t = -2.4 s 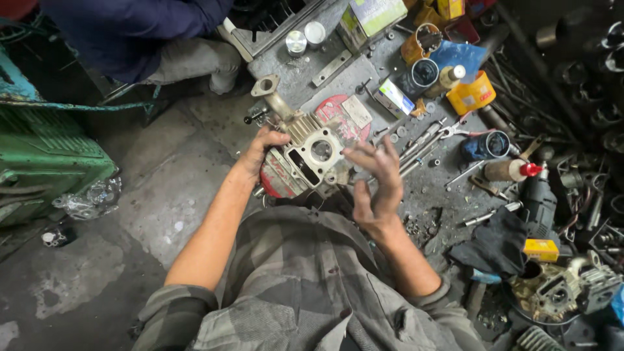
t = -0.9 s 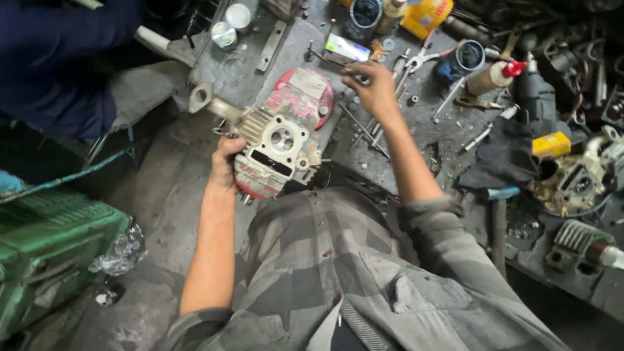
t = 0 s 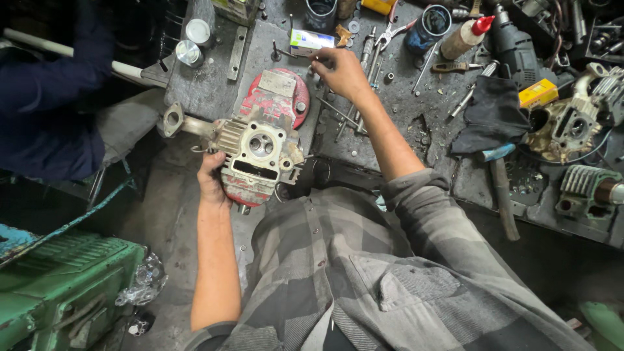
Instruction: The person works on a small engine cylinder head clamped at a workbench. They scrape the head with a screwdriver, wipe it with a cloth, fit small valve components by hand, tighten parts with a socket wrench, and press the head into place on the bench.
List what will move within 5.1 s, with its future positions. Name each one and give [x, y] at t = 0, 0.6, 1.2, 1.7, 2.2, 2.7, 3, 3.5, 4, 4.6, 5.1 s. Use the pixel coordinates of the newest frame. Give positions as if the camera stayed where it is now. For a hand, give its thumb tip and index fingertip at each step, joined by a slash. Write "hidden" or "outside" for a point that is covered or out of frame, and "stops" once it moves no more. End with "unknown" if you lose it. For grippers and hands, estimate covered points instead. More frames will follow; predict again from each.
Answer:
T-handle valve seat cutter with blue head: [365, 115] [366, 105] [372, 173] [377, 201] [437, 185] [478, 171] [483, 177] [456, 190] [460, 193] [441, 201] [403, 217]
dark gray cloth: [490, 115] [490, 115] [490, 115] [490, 115] [499, 131] [434, 178] [438, 178] [461, 109] stops
left hand: [220, 154]/[223, 127] [279, 213]/[289, 215] [348, 200]/[356, 176] [362, 210]/[360, 215] [408, 192]/[402, 184] [468, 174]/[461, 159] [467, 169]/[461, 167] [407, 165]/[406, 176] [421, 154]/[419, 161] [406, 163]/[402, 165] [362, 182]/[365, 190]
right hand: [309, 63]/[307, 53] [355, 108]/[371, 111] [366, 182]/[372, 177] [483, 133]/[543, 113] [501, 146]/[531, 118] [448, 183]/[459, 178] [454, 180]/[461, 171] [450, 178]/[434, 186] [439, 194]/[433, 178] [421, 195]/[416, 182] [400, 203]/[392, 187]

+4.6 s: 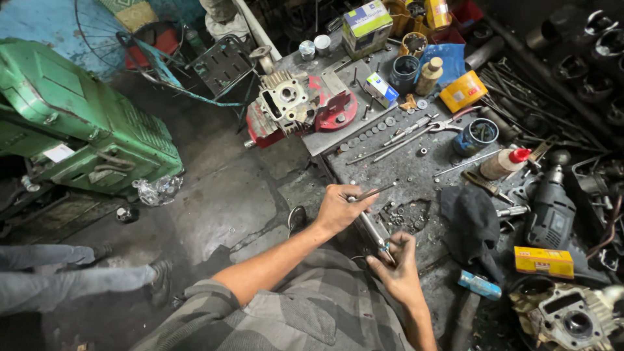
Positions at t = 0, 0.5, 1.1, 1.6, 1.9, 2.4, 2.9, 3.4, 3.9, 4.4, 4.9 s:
T-handle valve seat cutter with blue head: [370, 227] [336, 210] [289, 186] [293, 177] [310, 180] [305, 169] [292, 163] [284, 167] [296, 171] stops
left hand: [375, 197]/[373, 200] [330, 177]/[329, 189] [272, 156]/[274, 172] [281, 147]/[281, 162] [298, 155]/[295, 164] [290, 143]/[286, 160] [270, 136]/[277, 151] [270, 140]/[274, 153] [281, 143]/[284, 159] stops
right hand: [377, 256]/[383, 242] [353, 239]/[358, 225] [306, 206]/[314, 189] [323, 189]/[315, 191] [351, 187]/[343, 199] [356, 180]/[345, 179] [330, 185]/[336, 172] [306, 183]/[309, 174] [349, 171]/[327, 192] [337, 165]/[321, 197] [333, 170]/[320, 204]

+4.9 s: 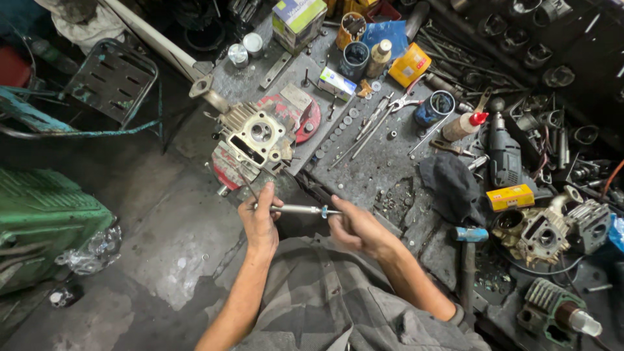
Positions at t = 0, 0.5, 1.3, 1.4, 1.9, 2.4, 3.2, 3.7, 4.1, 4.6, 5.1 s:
T-handle valve seat cutter with blue head: [298, 209] [297, 209] [300, 208] [300, 208] [301, 209] [287, 195] [299, 158] [271, 142] [284, 157] [283, 145] [266, 136]
left hand: [267, 186]/[275, 200] [267, 185]/[276, 200] [270, 185]/[278, 199] [271, 185]/[279, 200] [271, 187]/[279, 203] [288, 214]/[291, 201] [229, 137]/[226, 120] [237, 143]/[242, 130] [238, 144]/[236, 128] [232, 127]/[212, 114] [268, 186]/[268, 204]
right hand: [336, 194]/[337, 232] [342, 193]/[333, 224] [340, 190]/[334, 230] [342, 191]/[332, 226] [343, 191]/[333, 229] [318, 248]/[310, 193] [291, 162]/[292, 153] [285, 156]/[269, 143] [291, 174]/[281, 172] [313, 115]/[301, 117] [284, 149]/[262, 122]

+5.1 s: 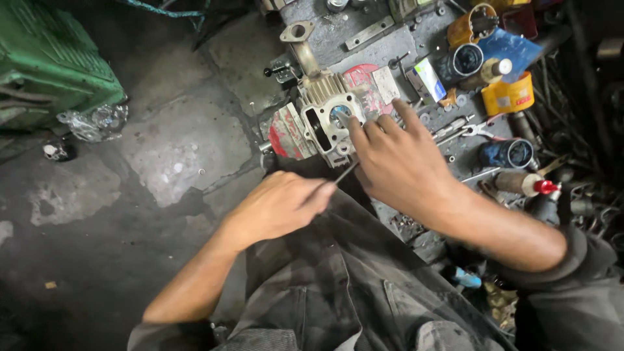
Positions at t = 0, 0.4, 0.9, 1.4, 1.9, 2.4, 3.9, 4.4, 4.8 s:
T-handle valve seat cutter with blue head: [353, 132] [347, 127] [365, 149] [350, 138] [378, 164] [349, 131] hidden [356, 137] [347, 137]
left hand: [331, 185]/[319, 198] [312, 188]/[304, 144] [469, 109]/[441, 95] [319, 196]/[318, 174] [457, 144]/[431, 130] [322, 199]/[311, 200] [384, 145]/[383, 138] [366, 173]/[352, 164] [304, 197]/[294, 125]
right hand: [367, 156]/[357, 117] [372, 171]/[368, 131] [385, 156]/[374, 138] [363, 162]/[371, 137] [370, 170]/[362, 157] [366, 172]/[363, 121] [367, 179]/[363, 152] [413, 157]/[426, 103] [365, 191]/[367, 142]

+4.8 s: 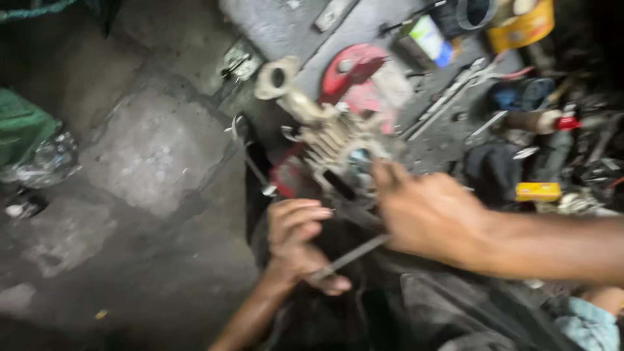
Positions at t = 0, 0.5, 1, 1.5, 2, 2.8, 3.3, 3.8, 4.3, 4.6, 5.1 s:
T-handle valve seat cutter with blue head: [372, 174] [395, 177] [365, 162] [408, 183] [368, 164] [371, 168] [372, 170] [376, 165] [396, 177] [429, 182] [511, 219]
left hand: [359, 280]/[321, 206] [514, 124]/[457, 111] [360, 258]/[338, 220] [497, 141]/[452, 112] [360, 258]/[340, 237] [469, 176]/[398, 174] [372, 270]/[359, 225] [339, 230]/[363, 225] [401, 243]/[382, 181] [495, 144]/[460, 130] [237, 128]/[243, 120]
right hand: [403, 217]/[388, 157] [425, 195]/[408, 161] [391, 194]/[386, 160] [405, 202]/[387, 177] [401, 207]/[387, 157] [483, 191]/[484, 152] [423, 227]/[379, 153] [418, 193]/[391, 150] [414, 210]/[405, 170] [418, 171]/[402, 176] [547, 274]/[508, 263]

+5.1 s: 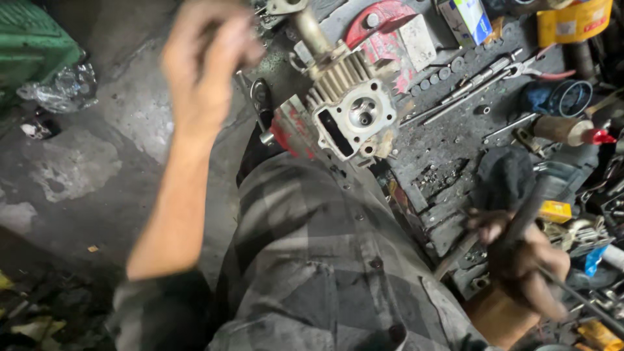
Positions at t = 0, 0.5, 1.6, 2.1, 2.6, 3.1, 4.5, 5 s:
T-handle valve seat cutter with blue head: [527, 214] [458, 180] [466, 198] [463, 202] [474, 193] [480, 189] [485, 189] outside
left hand: [243, 43]/[252, 39] [296, 124]/[274, 72] [332, 163]/[349, 123] [343, 103]/[330, 38] [268, 55]/[243, 17] [315, 84]/[290, 14] [482, 218]/[513, 190] [351, 175]/[365, 163]
right hand: [554, 280]/[511, 262] [446, 189]/[463, 180] [452, 209]/[456, 213] [451, 210]/[452, 214] [462, 202]/[464, 207] [469, 197]/[471, 202] [499, 220]/[493, 179] outside

